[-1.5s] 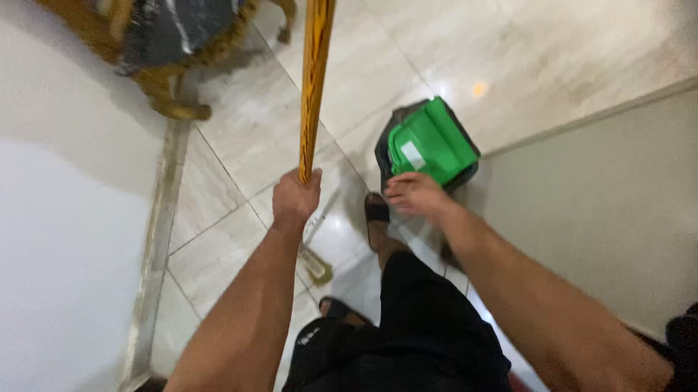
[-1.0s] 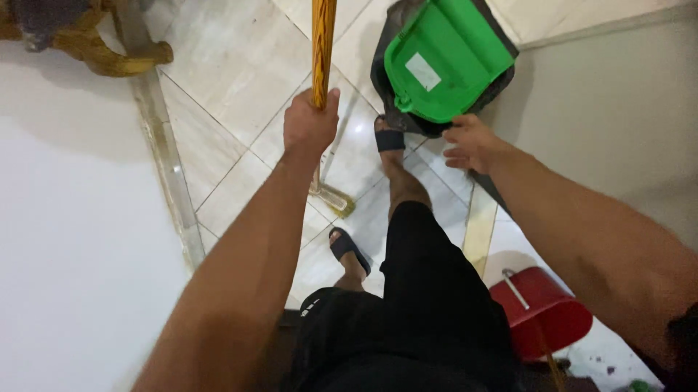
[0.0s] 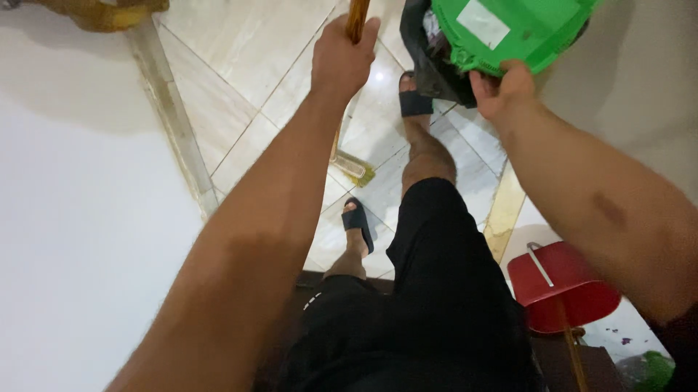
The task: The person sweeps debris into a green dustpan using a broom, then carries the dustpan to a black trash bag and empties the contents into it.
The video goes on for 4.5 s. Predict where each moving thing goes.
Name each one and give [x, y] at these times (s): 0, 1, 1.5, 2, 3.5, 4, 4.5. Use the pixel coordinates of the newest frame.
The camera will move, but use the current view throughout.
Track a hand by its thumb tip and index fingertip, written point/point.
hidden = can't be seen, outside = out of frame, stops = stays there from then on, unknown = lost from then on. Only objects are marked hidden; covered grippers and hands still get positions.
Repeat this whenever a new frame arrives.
wooden-handled broom with yellow bristles: [354, 35] [144, 240] [266, 141] [311, 113] [216, 349] [265, 352] [232, 306]
green plastic dustpan: [507, 22] [410, 187] [413, 173] [419, 171] outside stops
left hand: [376, 19]/[364, 42] [159, 196]/[178, 209] [249, 118]/[253, 128] [293, 92]/[297, 98] [295, 193]/[291, 201] [354, 160]/[333, 167] [332, 144]/[299, 143]
right hand: [504, 55]/[494, 51] [456, 168]/[454, 160] [443, 170]/[444, 169] [452, 175]/[450, 174] unknown

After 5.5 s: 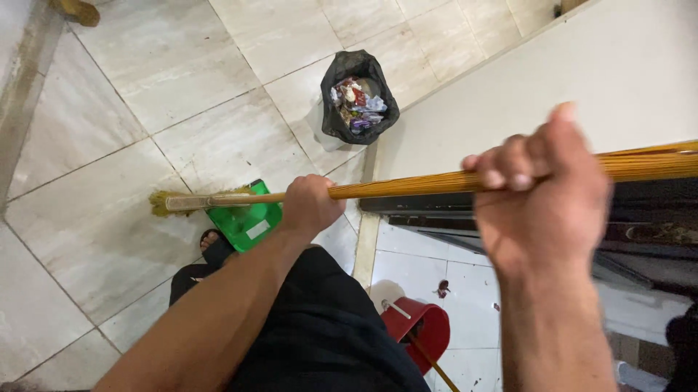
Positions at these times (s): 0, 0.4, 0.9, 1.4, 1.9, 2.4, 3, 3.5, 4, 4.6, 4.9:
wooden-handled broom with yellow bristles: [336, 192] [324, 162] [341, 190] [250, 153] [302, 189] [264, 129] [285, 163] [334, 189] [346, 211] [408, 187] [410, 210]
left hand: [339, 186]/[333, 190] [323, 165]/[317, 161] [341, 192]/[335, 196] [258, 155]/[248, 156] [313, 196]/[305, 196] [273, 134]/[265, 132] [294, 170]/[286, 174] [338, 194]/[329, 200] [347, 219]/[337, 220] [393, 194]/[383, 181] [389, 218]/[379, 213]
right hand: [577, 103]/[557, 173] [520, 118]/[489, 160] [571, 103]/[550, 159] [390, 78]/[388, 133] [466, 66]/[474, 127] [443, 38]/[429, 103] [397, 44]/[400, 95] [524, 87]/[524, 141] [543, 132]/[538, 190] [564, 223]/[523, 241] [587, 232]/[554, 251]

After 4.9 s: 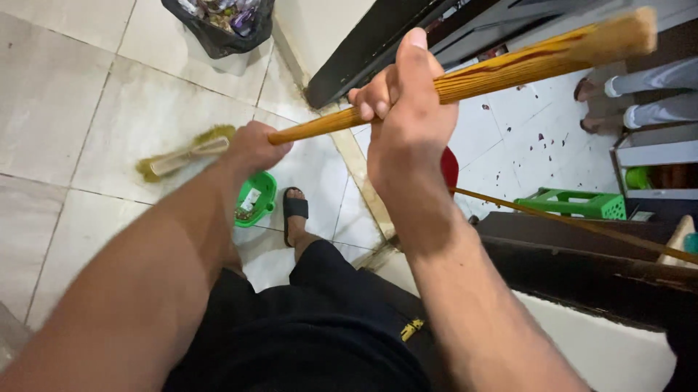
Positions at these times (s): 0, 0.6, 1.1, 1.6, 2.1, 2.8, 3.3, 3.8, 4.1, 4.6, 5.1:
wooden-handled broom with yellow bristles: [278, 137] [257, 163] [257, 128] [312, 167] [309, 134] [329, 157] [309, 167] [240, 182] [220, 188] [105, 182] [195, 220]
left hand: [291, 147]/[281, 148] [282, 165]/[280, 177] [279, 133]/[275, 137] [319, 173]/[312, 175] [318, 143]/[312, 145] [340, 164]/[332, 168] [321, 172]/[314, 176] [265, 177]/[263, 183] [248, 178]/[248, 184] [156, 162]/[132, 163] [232, 205]/[228, 208]
right hand: [420, 37]/[403, 88] [348, 1]/[370, 76] outside/[434, 55] [482, 40]/[480, 92] [500, 10]/[491, 88] [559, 6]/[552, 88] [461, 24]/[468, 86] [355, 4]/[373, 79] outside/[324, 74] [129, 38]/[142, 86] [198, 54]/[207, 101]

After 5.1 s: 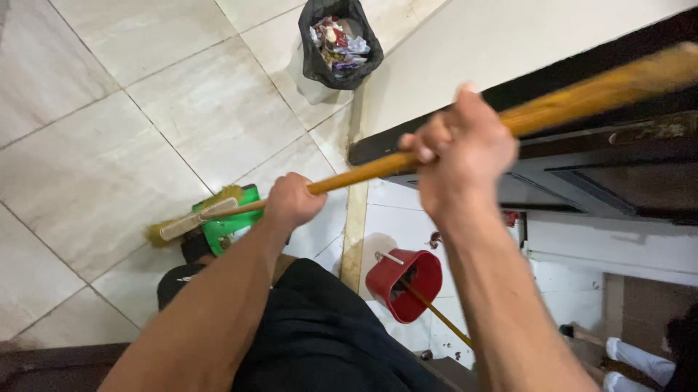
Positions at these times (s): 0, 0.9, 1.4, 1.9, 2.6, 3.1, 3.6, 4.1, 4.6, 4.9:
wooden-handled broom with yellow bristles: [316, 188] [282, 184] [304, 135] [330, 179] [248, 95] [296, 141] [170, 175] [296, 136] [143, 159] [286, 129]
left hand: [324, 194]/[315, 194] [295, 191]/[283, 194] [315, 144]/[301, 145] [332, 184]/[319, 184] [254, 107]/[238, 81] [290, 138]/[279, 146] [180, 178]/[171, 177] [290, 143]/[278, 145] [161, 168]/[145, 166] [286, 145]/[274, 143]
right hand: [476, 86]/[466, 119] [425, 60]/[420, 97] [528, 23]/[512, 88] [528, 57]/[523, 109] [343, 77]/[333, 133] [574, 89]/[522, 183] [249, 136]/[295, 178] [532, 61]/[513, 125] [222, 142]/[266, 176] [465, 76]/[473, 143]

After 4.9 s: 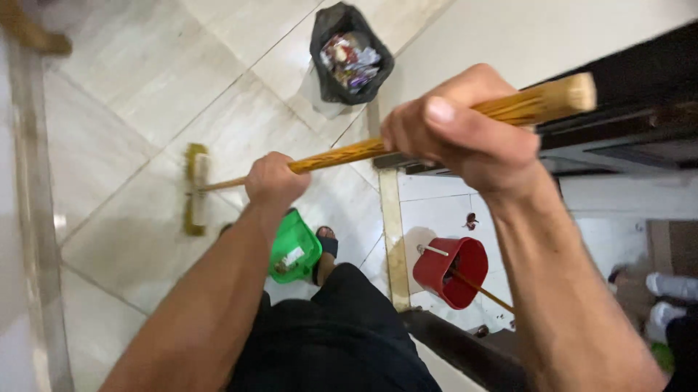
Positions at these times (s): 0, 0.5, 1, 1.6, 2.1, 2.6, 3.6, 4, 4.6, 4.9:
wooden-handled broom with yellow bristles: [298, 166] [245, 119] [382, 177] [373, 84] [454, 165] [389, 149] [417, 162] [402, 186] [476, 251] [397, 192]
left hand: [302, 172]/[292, 172] [243, 140]/[225, 119] [363, 181]/[349, 174] [361, 93]/[353, 83] [432, 174]/[417, 171] [369, 157]/[363, 136] [370, 148]/[358, 139] [355, 170]/[348, 162] [412, 232]/[399, 223] [359, 198]/[344, 180]
right hand: [445, 108]/[472, 155] [309, 151]/[327, 172] [583, 175]/[563, 223] [439, 74]/[416, 103] [638, 147]/[621, 197] [487, 169]/[457, 189] [551, 258]/[506, 265] [520, 256]/[487, 274] [697, 383]/[637, 391] [504, 264]/[472, 276]

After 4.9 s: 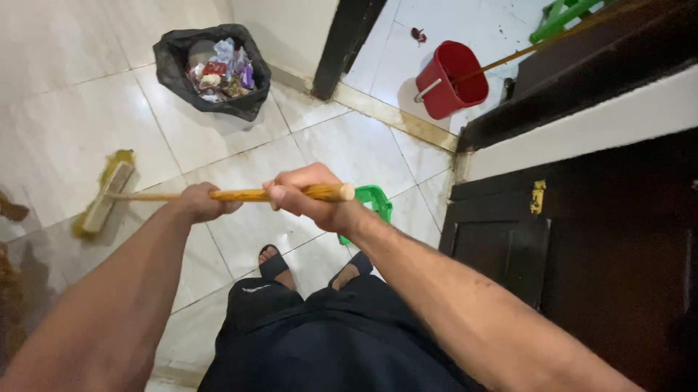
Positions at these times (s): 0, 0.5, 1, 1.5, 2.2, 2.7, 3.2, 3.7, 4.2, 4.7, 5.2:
wooden-handled broom with yellow bristles: [218, 195] [353, 180] [239, 135] [323, 154] [247, 126] [360, 147] [328, 103] [361, 94] [380, 129] [356, 82] [419, 135]
left hand: [244, 204]/[226, 203] [355, 185]/[333, 191] [242, 152]/[230, 149] [323, 168]/[310, 174] [248, 154]/[236, 139] [364, 168]/[346, 176] [329, 132]/[324, 134] [355, 127]/[350, 129] [374, 160]/[365, 161] [351, 112]/[339, 108] [409, 162]/[399, 166]
right hand: [277, 188]/[289, 211] [485, 133]/[496, 178] [323, 96]/[320, 130] [420, 90]/[417, 133] [303, 100]/[299, 127] [494, 38]/[509, 94] [419, 29]/[419, 73] outside/[494, 59] [505, 39]/[503, 82] [437, 31]/[424, 56] [583, 75]/[573, 126]

